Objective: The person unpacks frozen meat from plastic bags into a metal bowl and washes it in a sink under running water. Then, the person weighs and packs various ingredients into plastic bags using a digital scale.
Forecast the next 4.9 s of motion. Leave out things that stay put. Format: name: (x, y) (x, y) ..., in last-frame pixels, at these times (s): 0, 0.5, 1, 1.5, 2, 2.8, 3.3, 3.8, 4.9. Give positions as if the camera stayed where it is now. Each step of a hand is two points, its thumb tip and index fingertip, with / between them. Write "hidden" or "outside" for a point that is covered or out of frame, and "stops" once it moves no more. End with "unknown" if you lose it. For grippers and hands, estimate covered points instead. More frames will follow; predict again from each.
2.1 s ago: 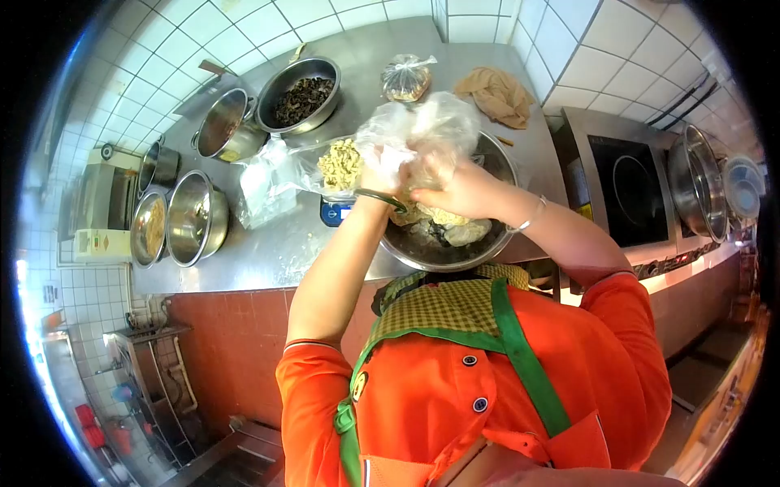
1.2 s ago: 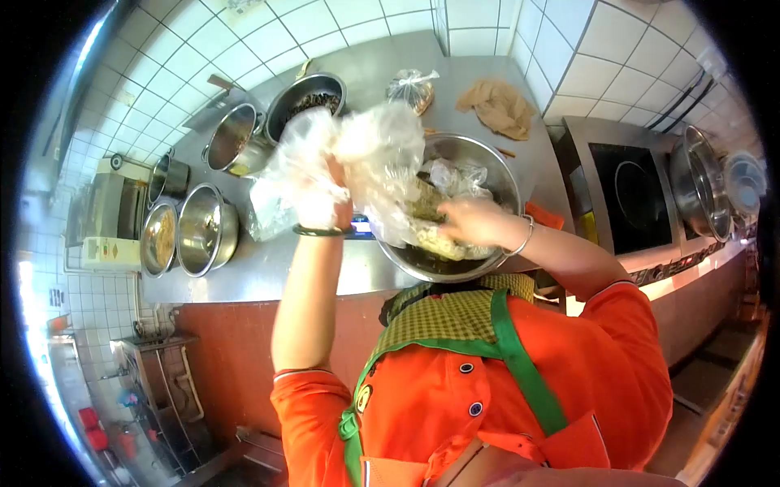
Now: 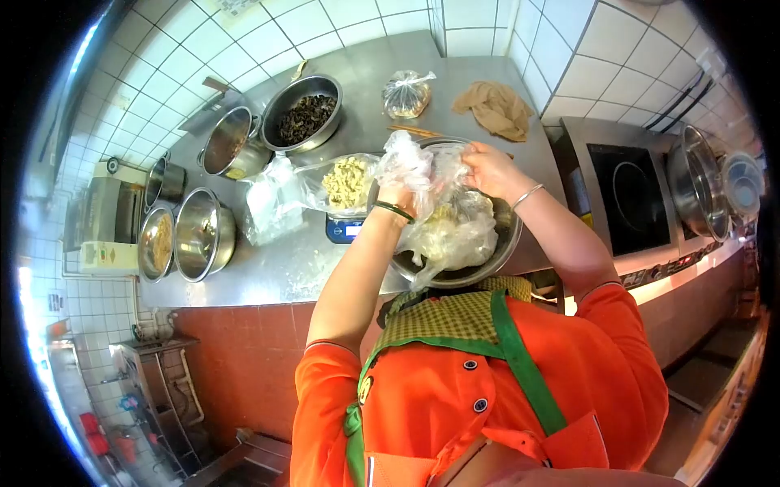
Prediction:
bunch of clear plastic bags: (435, 207) (448, 251) (382, 197) (402, 229) (422, 239) (412, 220) (456, 237) (420, 213) (429, 197)
small frozen meat piece: hidden hidden hidden (458, 193) (460, 212) hidden hidden hidden hidden
left hand: (417, 157)/(419, 150) (425, 250)/(435, 231) (383, 172)/(389, 166) (409, 209)/(412, 186) (429, 215)/(430, 189) (410, 202)/(410, 178) (448, 236)/(451, 206) (446, 201)/(443, 190) (432, 179)/(428, 167)
right hand: (458, 156)/(457, 153) (465, 229)/(456, 217) (466, 196)/(460, 180) (474, 212)/(460, 180) (457, 186)/(448, 182) (472, 198)/(470, 192) (469, 167)/(468, 172) (461, 203)/(454, 180) (447, 150)/(439, 143)

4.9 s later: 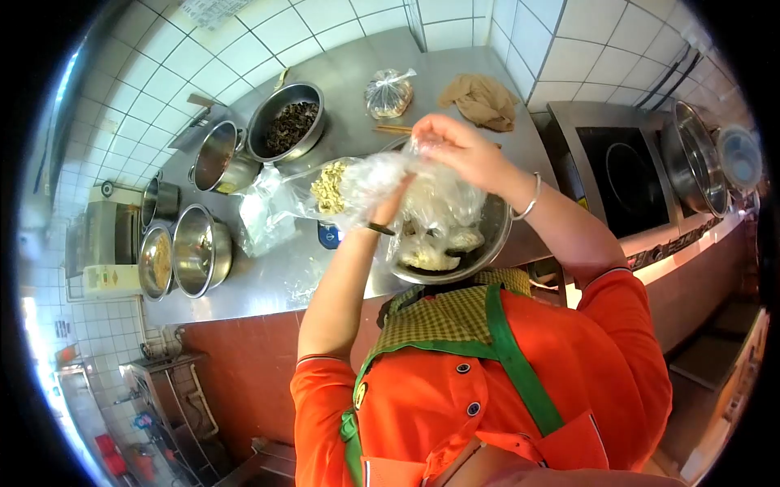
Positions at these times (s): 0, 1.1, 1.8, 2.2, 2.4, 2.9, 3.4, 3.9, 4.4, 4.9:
bunch of clear plastic bags: (412, 197) (424, 241) (339, 201) (352, 189) (369, 189) (377, 212) (420, 273) (428, 247) (423, 223) (410, 215)
left hand: (415, 179)/(410, 166) (425, 222)/(424, 195) unknown
right hand: (424, 148)/(416, 142) (442, 165)/(424, 156) (429, 177)/(406, 159) (440, 163)/(426, 164) (416, 200)/(419, 157) (461, 157)/(455, 172) (444, 203)/(443, 197) (438, 170)/(451, 185) (455, 184)/(454, 166) (451, 144)/(455, 158)

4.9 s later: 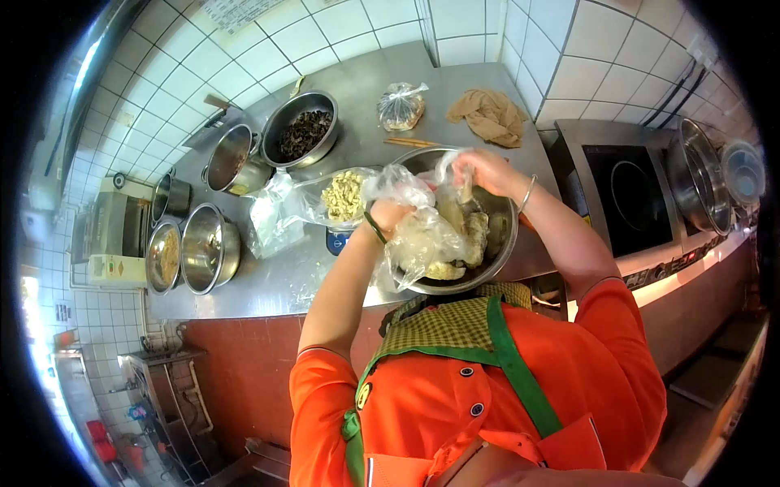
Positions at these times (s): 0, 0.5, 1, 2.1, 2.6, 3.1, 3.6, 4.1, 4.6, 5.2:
bunch of clear plastic bags: (417, 225) (392, 191) (394, 208) (308, 242) (210, 416) (189, 443) (180, 458) (168, 483) hidden hidden
left hand: (420, 204)/(429, 187) (394, 157)/(400, 149) (402, 186)/(413, 175) (298, 231)/(297, 214) (199, 420)/(191, 412) (184, 441)/(183, 432) (186, 455)/(184, 451) (192, 474)/(195, 472) (201, 472)/(203, 471) (130, 481)/(125, 482)
right hand: (459, 158)/(462, 172) (408, 200)/(408, 160) (420, 195)/(402, 162) (379, 292)/(363, 263) (207, 394)/(206, 395) (187, 434)/(185, 437) (175, 458)/(175, 465) (165, 479)/(162, 479) (198, 472)/(199, 471) outside

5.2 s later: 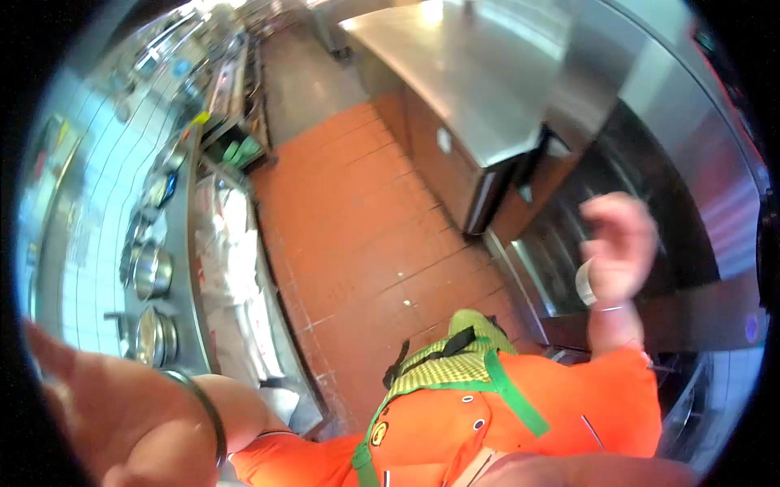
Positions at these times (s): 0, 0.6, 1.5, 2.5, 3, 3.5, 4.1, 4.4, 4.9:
large steel bowl: (170, 151) (170, 151) (170, 151) (161, 149) (136, 231) (155, 262) (279, 389) (444, 452) outside
long pale frozen meat piece: (191, 145) (191, 145) (191, 145) (191, 145) (191, 145) (189, 264) (310, 385) outside outside
right hand: (599, 241)/(612, 198) (172, 62)/(162, 42) (136, 143)/(127, 138) (182, 128)/(181, 133) (144, 202)/(141, 212) (153, 237)/(151, 252) (236, 393)/(243, 411) outside outside

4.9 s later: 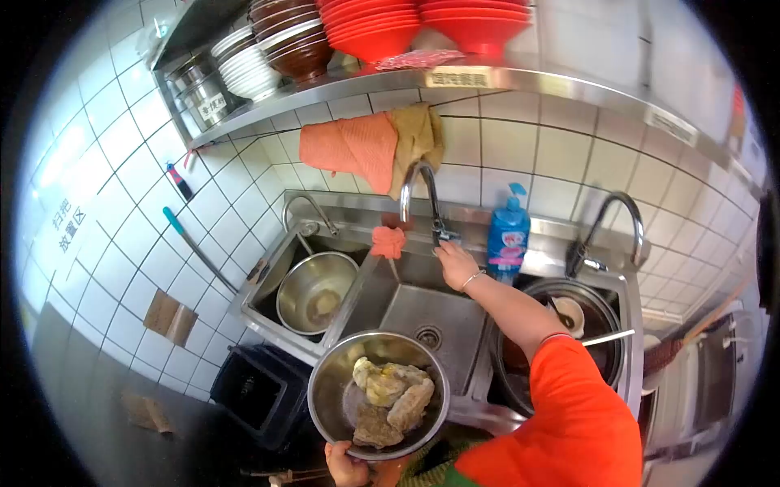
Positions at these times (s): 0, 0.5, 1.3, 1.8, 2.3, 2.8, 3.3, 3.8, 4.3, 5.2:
large steel bowl: (378, 394) (384, 295) (380, 278) (394, 298) (400, 313) (392, 299) (395, 296) (416, 317) (400, 322) (399, 297)
thick yellowish frozen meat piece: (388, 385) (388, 385) (388, 385) (388, 385) (388, 385) (388, 385) (421, 324) (421, 326) (417, 331) (419, 309)
chrome faucet lever: (448, 236) (451, 231) (451, 231) (451, 231) (453, 229) (459, 227) stops
left hand: (344, 443)/(340, 431) (360, 347)/(351, 352) (365, 322)/(355, 326) (374, 352)/(375, 355) (380, 370)/(364, 371) (379, 359)/(374, 361) (385, 350)/(377, 350) (385, 364)/(376, 363) (385, 369)/(381, 366) (392, 343)/(387, 341)
right hand: (446, 265)/(439, 249) (438, 278)/(430, 258) (427, 296)/(418, 269) (453, 322)/(460, 322) (460, 229)/(462, 225) (458, 236)/(464, 225) (408, 325)/(407, 308) (409, 300)/(414, 301) (403, 319)/(407, 310) (422, 312)/(424, 290)

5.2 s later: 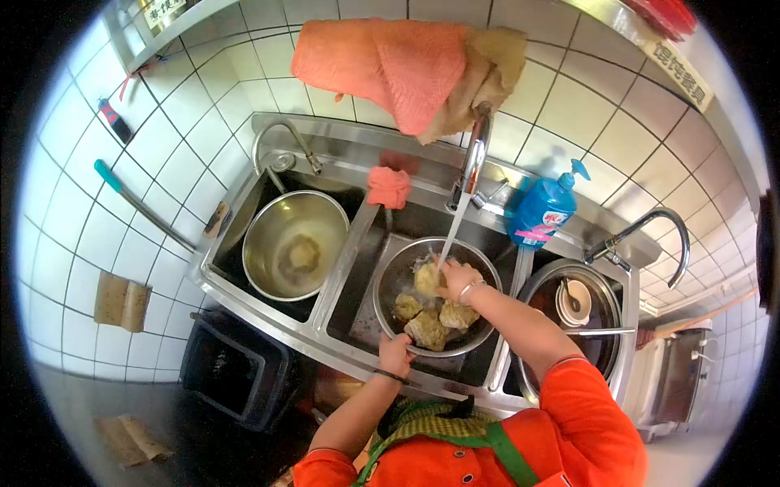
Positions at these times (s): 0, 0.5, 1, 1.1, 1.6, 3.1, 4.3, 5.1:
large steel bowl: (436, 296) (421, 274) (418, 275) (400, 272) stops
flat yellowish frozen meat piece: (425, 329) (425, 329) (425, 329) (425, 329) (393, 279) (396, 312) (396, 312) hidden
left hand: (408, 336)/(398, 330) (392, 311)/(385, 308) (361, 337)/(362, 327) (363, 340)/(363, 329) (361, 341)/(361, 333) stops
right hand: (440, 292)/(441, 263) (454, 318)/(458, 320) (457, 313)/(472, 302) (436, 305)/(444, 279) (410, 326)/(406, 303) (414, 308)/(419, 292) (438, 302)/(441, 279) (398, 323)/(394, 303)

